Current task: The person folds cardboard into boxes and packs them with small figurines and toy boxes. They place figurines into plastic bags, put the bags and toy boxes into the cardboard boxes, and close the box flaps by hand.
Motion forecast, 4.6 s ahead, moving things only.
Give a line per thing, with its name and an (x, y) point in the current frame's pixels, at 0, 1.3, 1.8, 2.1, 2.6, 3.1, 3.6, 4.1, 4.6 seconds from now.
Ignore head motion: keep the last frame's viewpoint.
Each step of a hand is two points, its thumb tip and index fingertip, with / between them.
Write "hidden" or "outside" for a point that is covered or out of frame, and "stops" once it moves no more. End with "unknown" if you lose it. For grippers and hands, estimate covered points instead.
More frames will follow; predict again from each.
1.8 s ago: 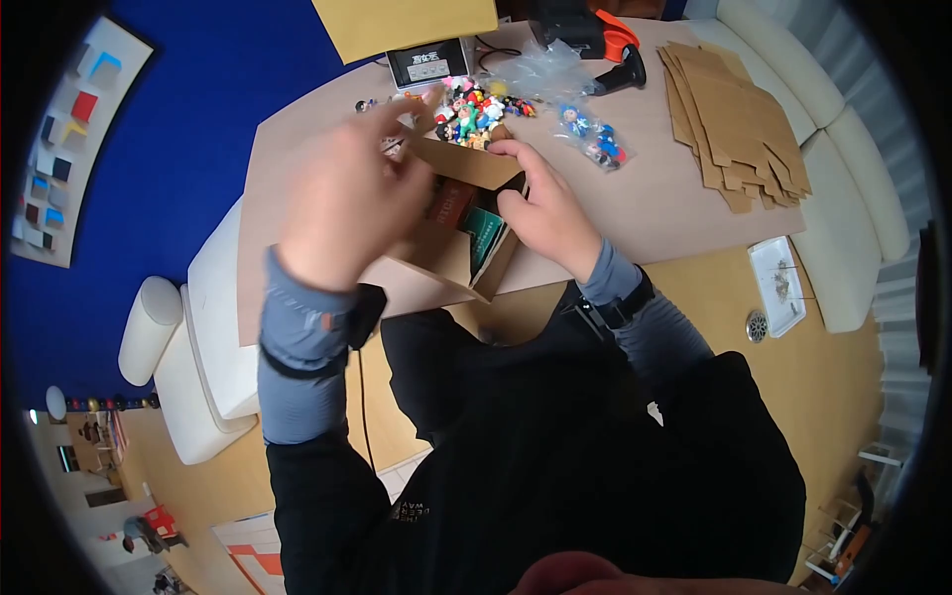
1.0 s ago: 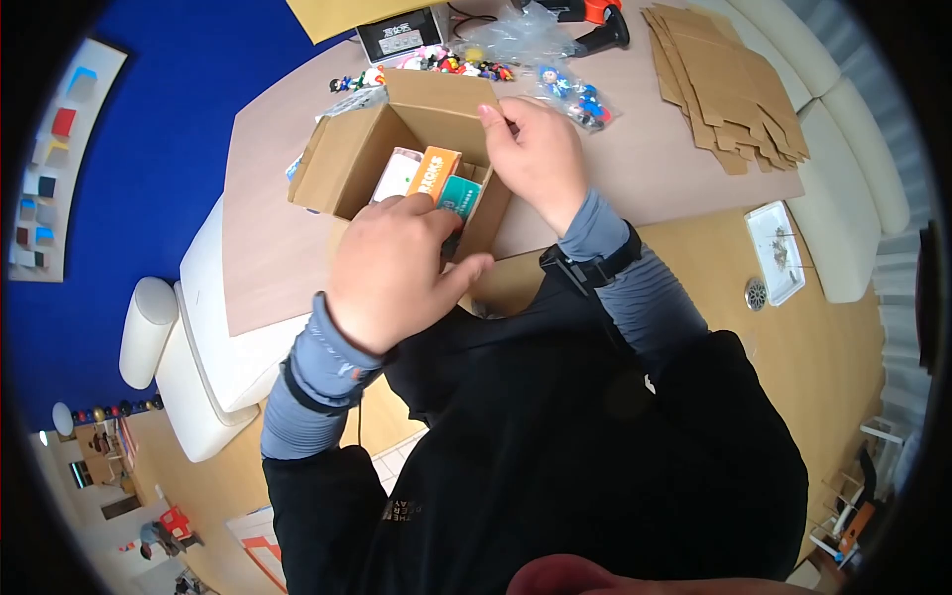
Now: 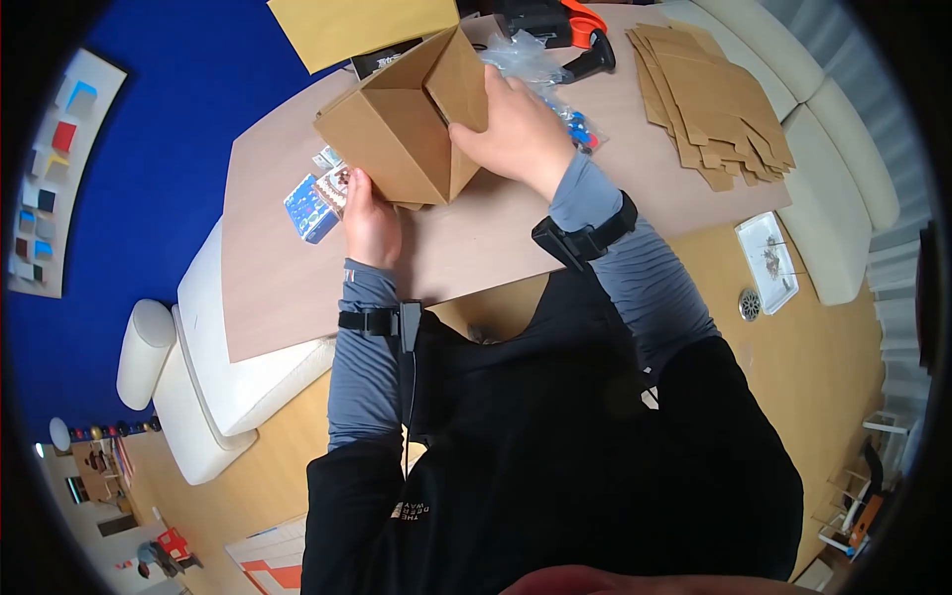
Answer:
brown cardboard box: (409, 122) (432, 68) (524, 43) (618, 42) (756, 80) (710, 92) (702, 89) stops
green toy box: (424, 181) (424, 181) (424, 181) (424, 181) (424, 181) (425, 174) (416, 172) (362, 187) (379, 169)
clear and orange bricks box: (535, 147) (535, 147) (535, 147) (535, 147) (535, 147) (535, 147) (543, 149) (474, 162) (478, 166)
clear plastic bag: (580, 131) (580, 131) (580, 131) (580, 131) (580, 131) (580, 131) (580, 131) (552, 100) (464, 74)
blue figurine with red hat: (580, 131) (580, 131) (580, 131) (580, 131) (580, 131) (580, 131) (580, 131) (554, 95) (482, 64)
left hand: (355, 170)/(371, 145) (424, 194)/(412, 191) (456, 210)/(447, 218) (471, 217)/(461, 225) (467, 221)/(458, 228) (480, 196)/(465, 179) (534, 159)/(532, 116) (471, 160)/(449, 138) (443, 95)/(444, 105)
right hand: (459, 125)/(487, 75) outside outside outside (800, 58)/(793, 41) (704, 128)/(696, 111) (590, 131)/(595, 108) (551, 112)/(552, 91) (493, 64)/(492, 53)

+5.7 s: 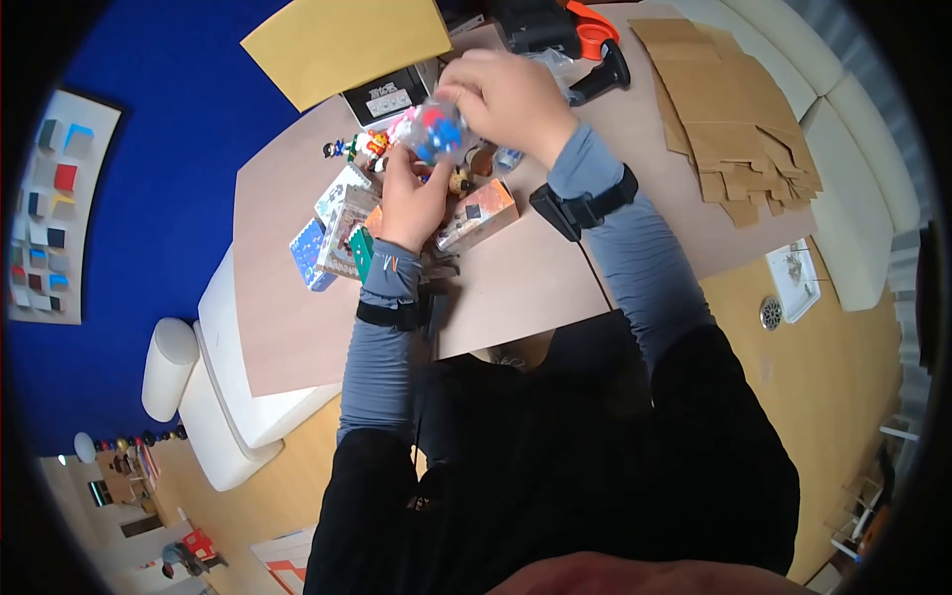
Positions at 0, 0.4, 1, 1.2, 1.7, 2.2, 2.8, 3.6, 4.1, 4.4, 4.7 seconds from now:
clear plastic bag: (434, 131) (473, 126) (471, 151) (468, 149) (452, 129) (472, 123) (489, 125) (468, 101) (618, 95) (626, 118) (640, 124)
blue figurine with red hat: (437, 134) (473, 134) (480, 158) (474, 159) (458, 120) (497, 117) (503, 123) (451, 170) stops
clear plastic bag: (509, 158) (509, 158) (509, 158) (509, 158) (509, 158) (509, 158) (509, 158) (509, 158) (509, 158) (509, 158) (527, 152)
blue and white figurine: (509, 158) (509, 158) (509, 158) (509, 158) (509, 158) (509, 158) (509, 158) (509, 158) (509, 158) (509, 158) (528, 151)
left hand: (448, 155)/(426, 140) (447, 155)/(450, 148) (460, 140)/(464, 140) (450, 140)/(454, 144) (418, 143)/(425, 147) (436, 144)/(439, 146) (487, 160)/(474, 165) (484, 164)/(473, 173) stops
right hand: (449, 83)/(450, 78) (500, 73)/(493, 79) (480, 121)/(495, 120) (478, 127)/(492, 138) (500, 95)/(486, 110) (510, 97)/(497, 103) (503, 93)/(505, 87) (455, 72)/(463, 70) (651, 79)/(658, 74) (612, 114)/(634, 102) (529, 155)/(560, 135)

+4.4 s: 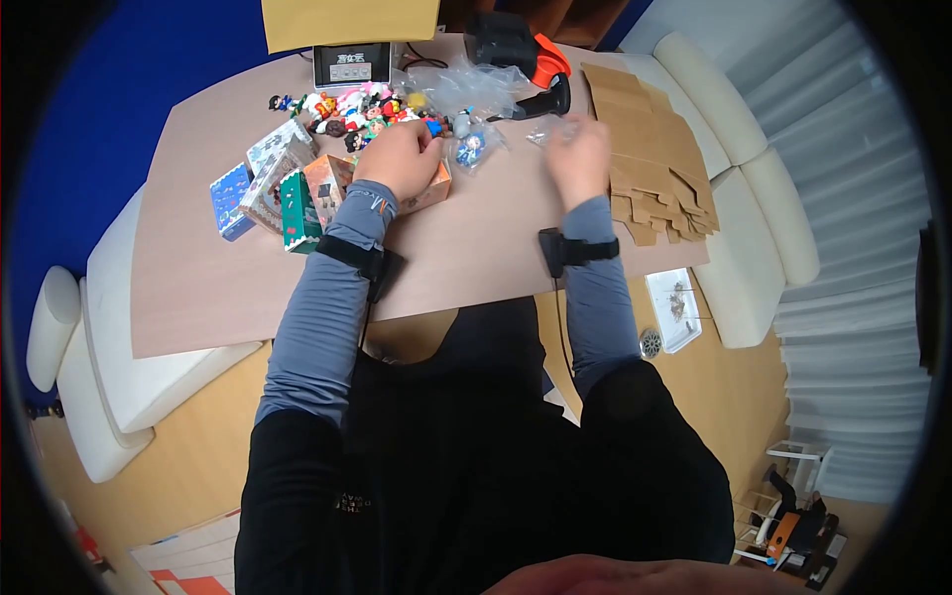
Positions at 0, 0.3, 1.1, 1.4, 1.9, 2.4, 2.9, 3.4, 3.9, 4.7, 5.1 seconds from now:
clear plastic bag: (473, 149) (475, 140) (444, 125) (426, 124) (441, 122) (454, 122) (444, 141) (446, 144) (449, 136) (447, 86) (435, 100)
blue and white figurine: (470, 149) (475, 140) (446, 126) (424, 124) hidden hidden hidden hidden hidden (470, 100) (450, 114)
left hand: (438, 143)/(423, 150) (437, 142)/(421, 150) (418, 118)/(414, 128) (399, 118)/(394, 119) (451, 108)/(443, 100) (447, 119)/(445, 121) (451, 131)/(446, 131) (445, 123)/(443, 126) (451, 129)/(445, 131) (424, 62)/(432, 68) (407, 96)/(397, 98)
right hand: (555, 128)/(574, 124) (467, 148)/(498, 140) (451, 123)/(444, 107) (436, 126)/(429, 110) (449, 104)/(435, 121) (455, 104)/(446, 109) (444, 113)/(436, 127) (452, 129)/(444, 133) (454, 120)/(454, 129) (487, 92)/(461, 108) (491, 87)/(468, 94)

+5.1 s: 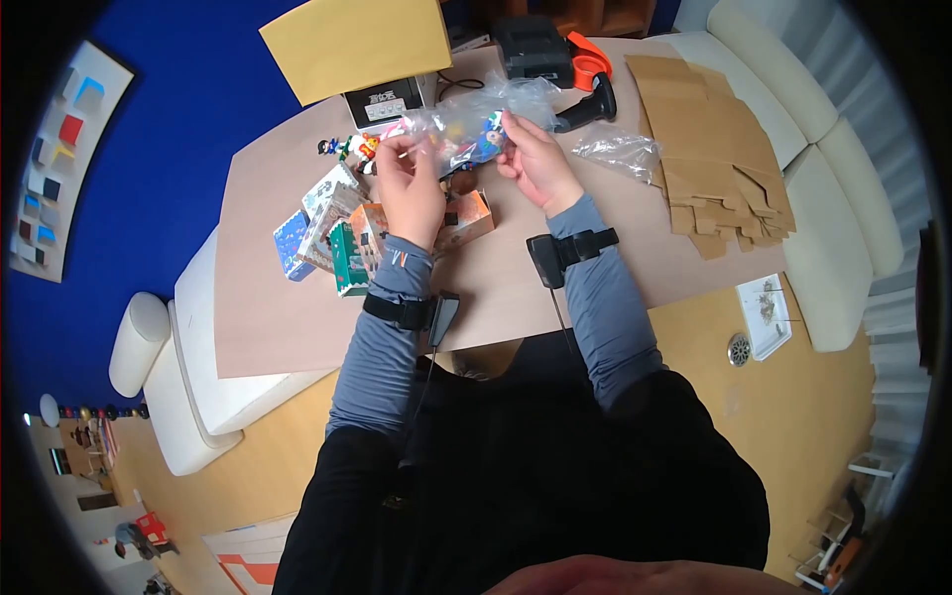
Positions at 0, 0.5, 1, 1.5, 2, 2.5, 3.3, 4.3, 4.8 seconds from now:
clear and orange bricks box: (463, 219) (463, 219) (463, 219) (456, 219) (458, 223) (461, 220) (422, 167) (383, 138) (444, 146)
clear plastic bag: (458, 134) (464, 148) (398, 131) (534, 121) (594, 157) stops
blue and white figurine: (483, 141) (520, 134) (440, 142) (436, 154) stops
bagged green figurine: hidden hidden hidden hidden hidden hidden hidden (510, 191) (500, 208)
left hand: (422, 141)/(414, 144) (453, 173)/(443, 180) (415, 197)/(405, 203) (457, 235)/(439, 205) (451, 215)/(436, 196) (454, 219)/(439, 191) (438, 181)/(412, 145) (359, 157)/(330, 132) (429, 172)/(401, 190)
right hand: (513, 111)/(491, 122) (513, 110)/(503, 106) (412, 77)/(418, 71) (580, 78)/(582, 74) (623, 141)/(667, 123) (483, 217)/(479, 200) (502, 131)/(457, 153) (503, 164)/(499, 155) (484, 160)/(485, 150)

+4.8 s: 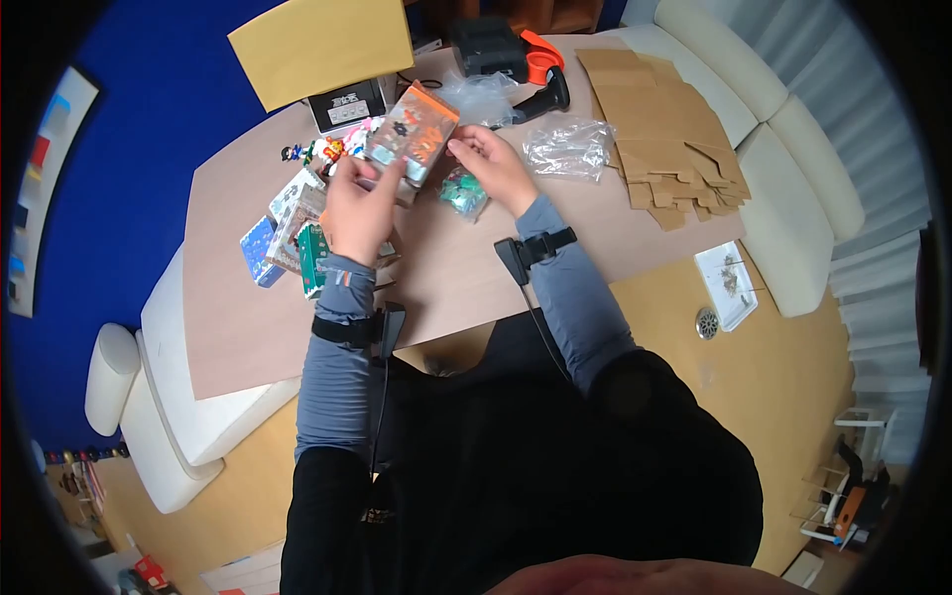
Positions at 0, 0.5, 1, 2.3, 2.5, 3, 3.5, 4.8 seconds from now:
green toy box: (314, 259) (314, 259) (314, 259) (314, 259) (314, 259) (314, 259) (326, 269) (392, 255)
clear and orange bricks box: (412, 137) (513, 153) (557, 182) stops
clear and orange bricks box: (344, 234) (351, 234) (358, 233) (388, 202) (387, 201) (587, 162) stops
bagged multicolored figurine: hidden hidden hidden (385, 225) (403, 234) (417, 219) (401, 227) (401, 227)
left hand: (399, 163)/(371, 182) (389, 211)/(364, 203) (363, 254)/(323, 234) (364, 229)/(386, 209) (358, 232)/(385, 212) (399, 212)/(406, 212) (320, 259)/(283, 246) (389, 276)/(371, 236)
right hand: (450, 150)/(448, 142) (540, 150)/(535, 126) (563, 160)/(564, 155) (370, 222)/(372, 177) (390, 195)/(398, 151) (608, 149)/(619, 148) (615, 158)/(630, 158) (409, 252)/(412, 227)

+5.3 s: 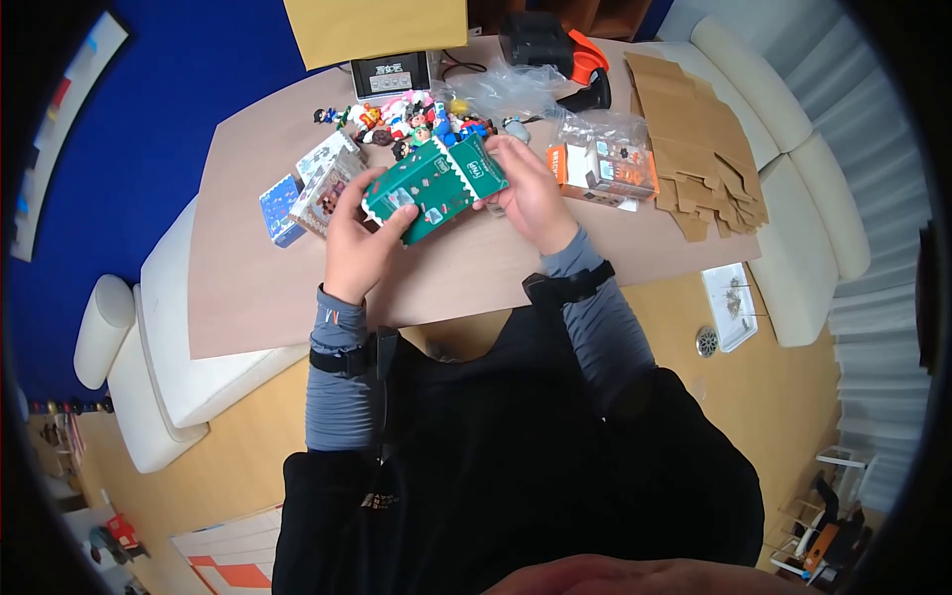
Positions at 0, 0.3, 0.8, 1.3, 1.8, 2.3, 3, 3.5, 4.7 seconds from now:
green toy box: (427, 187) (429, 144) (451, 117) (395, 129) (601, 167) (646, 237) (631, 231) stops
bagged dark figurine: hidden hidden hidden (477, 126) (481, 131) (484, 134) (487, 132) hidden (504, 103)
clear and white toy box: (326, 193) (326, 193) (326, 193) (326, 193) (326, 193) (326, 193) (337, 184) (393, 166) (378, 157)
left hand: (414, 207)/(390, 171) (421, 141)/(385, 108) (448, 101)/(416, 61) (338, 124)/(345, 112) (576, 164)/(574, 125) (632, 223)/(614, 198) (343, 204)/(310, 173) (372, 157)/(356, 142) (335, 154)/(337, 145)
right hand: (491, 157)/(482, 148) (475, 143)/(446, 139) (491, 133)/(460, 138) (506, 116)/(487, 121) (469, 137)/(481, 121) (487, 131)/(490, 125) (482, 131)/(485, 122) (478, 115)/(444, 122) (498, 120)/(505, 124)

